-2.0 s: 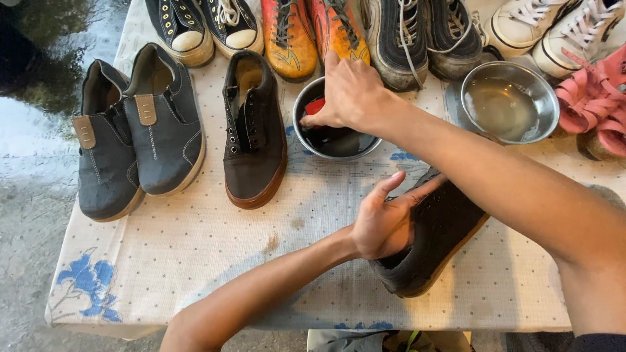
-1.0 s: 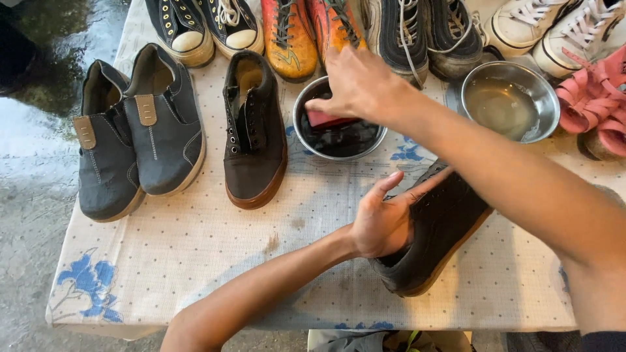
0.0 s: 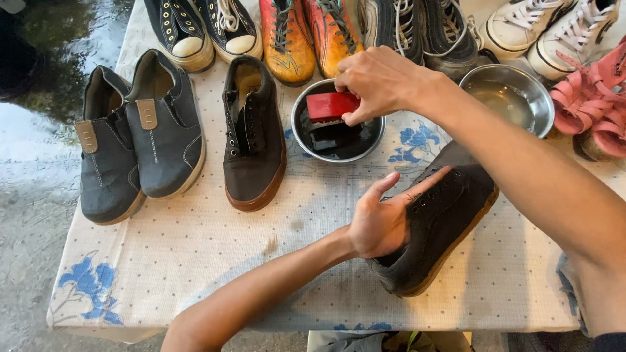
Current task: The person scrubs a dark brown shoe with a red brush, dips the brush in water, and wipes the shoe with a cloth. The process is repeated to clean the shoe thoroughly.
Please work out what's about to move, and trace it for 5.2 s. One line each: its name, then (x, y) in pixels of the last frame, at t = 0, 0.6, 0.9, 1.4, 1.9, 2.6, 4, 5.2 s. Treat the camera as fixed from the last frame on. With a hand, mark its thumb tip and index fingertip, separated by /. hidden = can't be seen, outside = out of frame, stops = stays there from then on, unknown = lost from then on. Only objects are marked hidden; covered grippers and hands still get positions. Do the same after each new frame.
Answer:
red scrub brush: (333, 106) (341, 99) (341, 93) (338, 75) (349, 53) (369, 15) (355, 18) hidden
right hand: (345, 121)/(353, 93) (347, 129)/(349, 84) (345, 110)/(344, 75) (350, 99)/(335, 59) unknown

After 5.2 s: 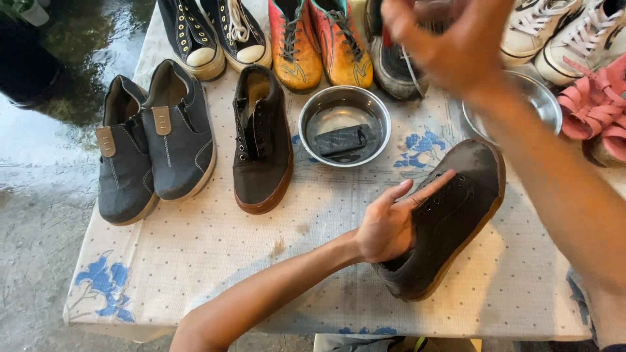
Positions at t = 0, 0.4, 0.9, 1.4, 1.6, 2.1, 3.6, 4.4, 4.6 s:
red scrub brush: hidden (368, 40) (355, 95) (356, 104) (357, 98) (352, 95) (521, 87) (497, 97) (518, 81)

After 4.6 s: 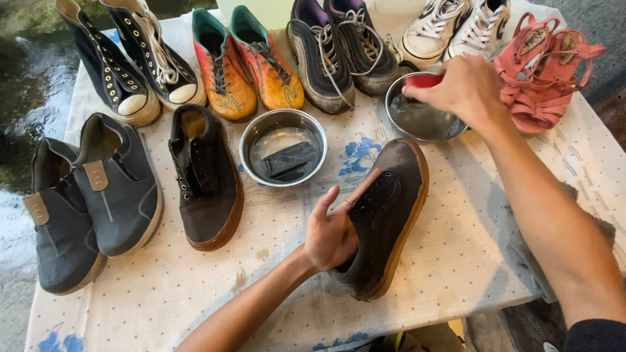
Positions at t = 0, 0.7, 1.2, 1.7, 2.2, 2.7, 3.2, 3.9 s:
red scrub brush: (424, 83) (456, 82) (447, 85) (446, 87) (441, 88) stops
dark brown sneaker with gum sole: (383, 219) (391, 215) (389, 219) (389, 219) (386, 218) (386, 219) (386, 218) (407, 224)
left hand: (338, 186)/(378, 172) (339, 191)/(378, 170) (339, 197)/(376, 177) (340, 197)/(377, 175) (340, 197)/(376, 175) (340, 197)/(375, 176) (338, 195)/(372, 175) (418, 245)/(418, 197)
right hand: (402, 89)/(443, 97) (461, 75)/(459, 72) (450, 81)/(450, 73) (449, 84)/(448, 74) (444, 87)/(443, 76) stops

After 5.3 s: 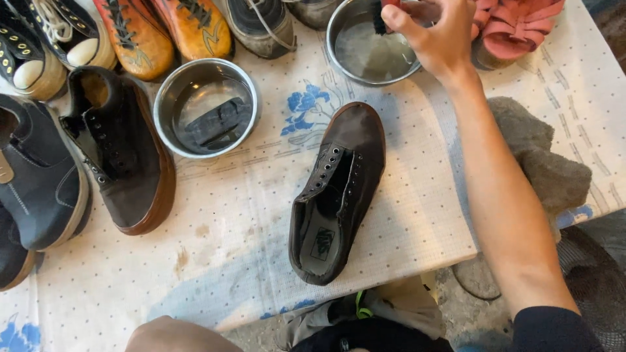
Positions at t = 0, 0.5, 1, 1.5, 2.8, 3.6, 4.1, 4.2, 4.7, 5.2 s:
red scrub brush: (387, 14) (384, 15) (382, 17) outside outside (389, 20) (391, 13) (390, 16) (395, 17) (392, 13)
dark brown sneaker with gum sole: (339, 193) (339, 193) (345, 191) (322, 190) (328, 193) (342, 191) (340, 191) stops

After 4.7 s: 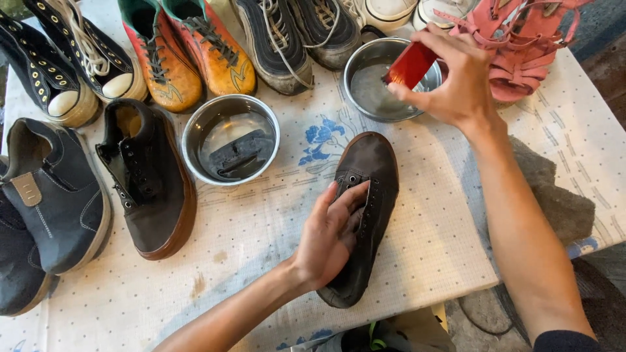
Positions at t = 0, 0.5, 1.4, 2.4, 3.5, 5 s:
red scrub brush: (412, 65) (410, 61) (376, 187) (388, 204) (372, 208) (371, 185)
dark brown sneaker with gum sole: (361, 219) (358, 218) (348, 220) stops
left hand: (334, 184)/(377, 183) (322, 181)/(368, 180) (310, 182)/(359, 174) (317, 185)/(361, 174) (312, 184)/(367, 177) (282, 177)/(369, 176)
right hand: (392, 90)/(411, 34) (411, 70)/(403, 48) (370, 231)/(364, 161) (399, 245)/(368, 179) (361, 250)/(362, 183) (351, 212)/(373, 164)

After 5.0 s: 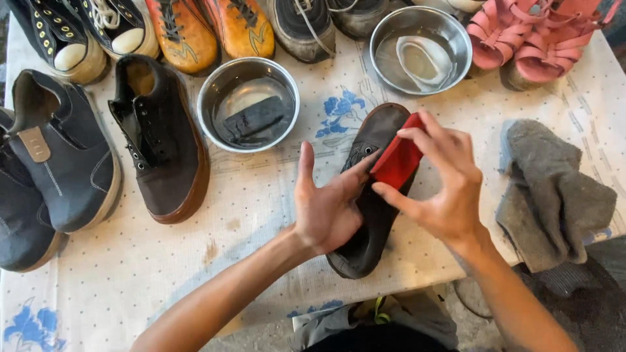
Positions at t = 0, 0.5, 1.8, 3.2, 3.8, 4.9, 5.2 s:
red scrub brush: (398, 156) (405, 163) (391, 188) (406, 222) (394, 252) (440, 235) (447, 254)
dark brown sneaker with gum sole: (371, 192) (370, 188) (371, 193) (380, 192) (383, 192) (385, 194) (390, 199)
left hand: (306, 143)/(394, 149) (301, 142)/(389, 146) (306, 146)/(393, 151) (314, 147)/(394, 152) (324, 149)/(396, 153) (387, 184)/(384, 148) (374, 304)/(389, 235)
right hand: (375, 183)/(403, 134) (384, 193)/(406, 141) (377, 231)/(382, 173) (386, 268)/(402, 207) (372, 299)/(389, 241) (406, 272)/(442, 217) (416, 295)/(444, 234)

